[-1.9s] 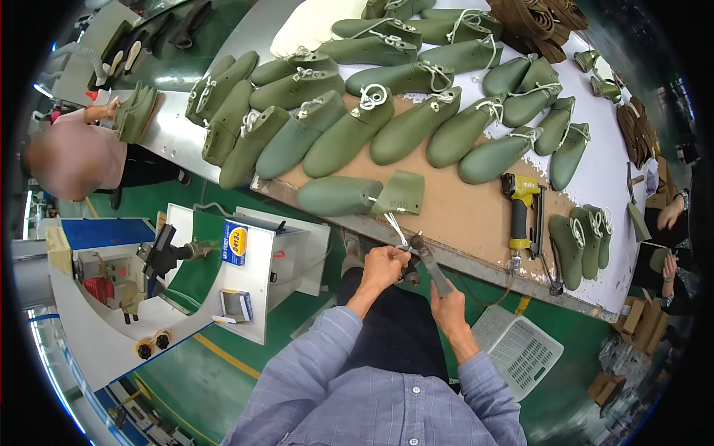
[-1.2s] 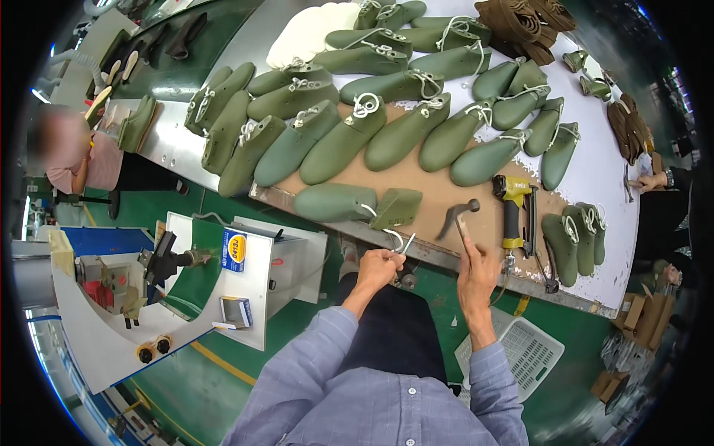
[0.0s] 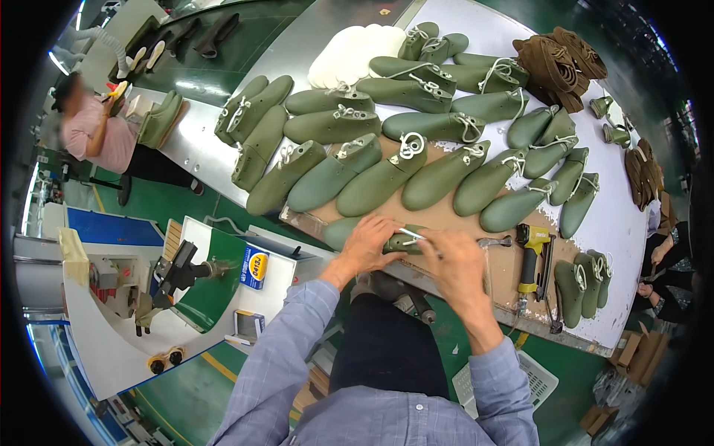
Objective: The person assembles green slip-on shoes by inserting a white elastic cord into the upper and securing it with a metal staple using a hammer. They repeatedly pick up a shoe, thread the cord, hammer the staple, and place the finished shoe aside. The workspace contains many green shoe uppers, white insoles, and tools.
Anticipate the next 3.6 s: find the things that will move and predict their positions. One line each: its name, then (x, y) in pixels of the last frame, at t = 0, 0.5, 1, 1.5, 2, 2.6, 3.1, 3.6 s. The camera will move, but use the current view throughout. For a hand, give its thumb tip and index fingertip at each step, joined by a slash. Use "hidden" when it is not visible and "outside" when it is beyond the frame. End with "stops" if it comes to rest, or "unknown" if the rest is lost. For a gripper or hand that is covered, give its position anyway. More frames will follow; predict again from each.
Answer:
metal pin with white cord loop: (414, 235) (409, 237) (416, 235) (423, 233) (430, 230) stops
wooden-handled hammer: (486, 268) (486, 268) (486, 268) (486, 268) (487, 268) (532, 245) (478, 255) (454, 251)
right hand: (431, 242)/(435, 238) (413, 249)/(418, 252) (416, 249)/(423, 249) (412, 250)/(416, 242) (485, 289)/(494, 270) (505, 279)/(526, 250) (456, 279)/(470, 253) (455, 281)/(469, 253)

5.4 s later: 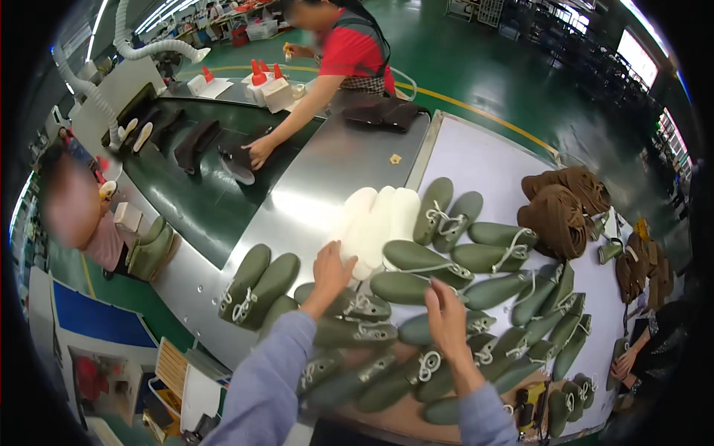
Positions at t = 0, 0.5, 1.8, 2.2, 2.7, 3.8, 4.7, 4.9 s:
stack of off-white insoles: (386, 223) (390, 214) (556, 371) (446, 434) (460, 405) (456, 429) stops
stack of pinkish-cream insoles: (354, 223) (354, 223) (335, 227) (381, 334) (394, 373) (421, 414) (429, 414) (429, 414)
black metal pincers: (542, 432) (542, 432) (542, 432) (542, 432) (542, 432) (546, 441) outside (512, 436)
left hand: (355, 262)/(337, 243) (383, 249)/(367, 235) (341, 240)/(327, 204) (353, 366)/(357, 315) (378, 391)/(372, 366) (392, 432)/(396, 417) (501, 428)/(497, 422) (500, 428)/(506, 417)
right hand: (428, 294)/(433, 281) (401, 232)/(407, 232) (526, 394)/(541, 387) outside/(453, 434) (459, 413)/(470, 408) (538, 435)/(544, 434) (467, 435)/(461, 434) (478, 423)/(476, 421)

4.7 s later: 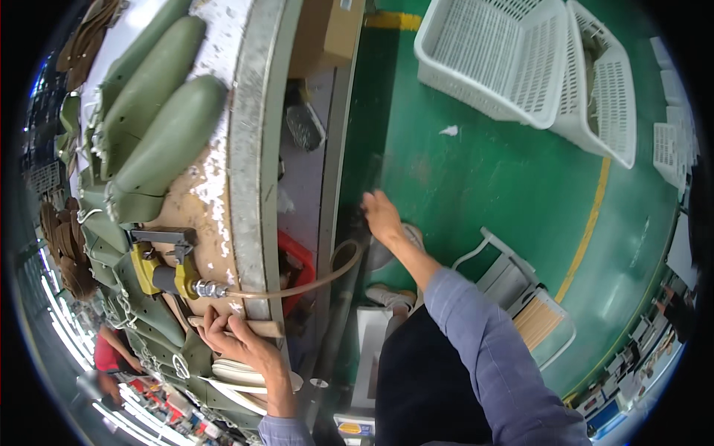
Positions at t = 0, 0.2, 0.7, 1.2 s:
wooden-handled hammer: (229, 324) (235, 324) (299, 274) (351, 233)
black metal pincers: (374, 187) (306, 175) (306, 175) hidden
left hand: (230, 316)/(227, 316) (229, 319)/(210, 312) (328, 436)/(287, 438) (340, 214)/(322, 208)
right hand: (368, 196)/(370, 200) (339, 187)/(342, 179) (496, 298)/(496, 295) (523, 307)/(524, 302)

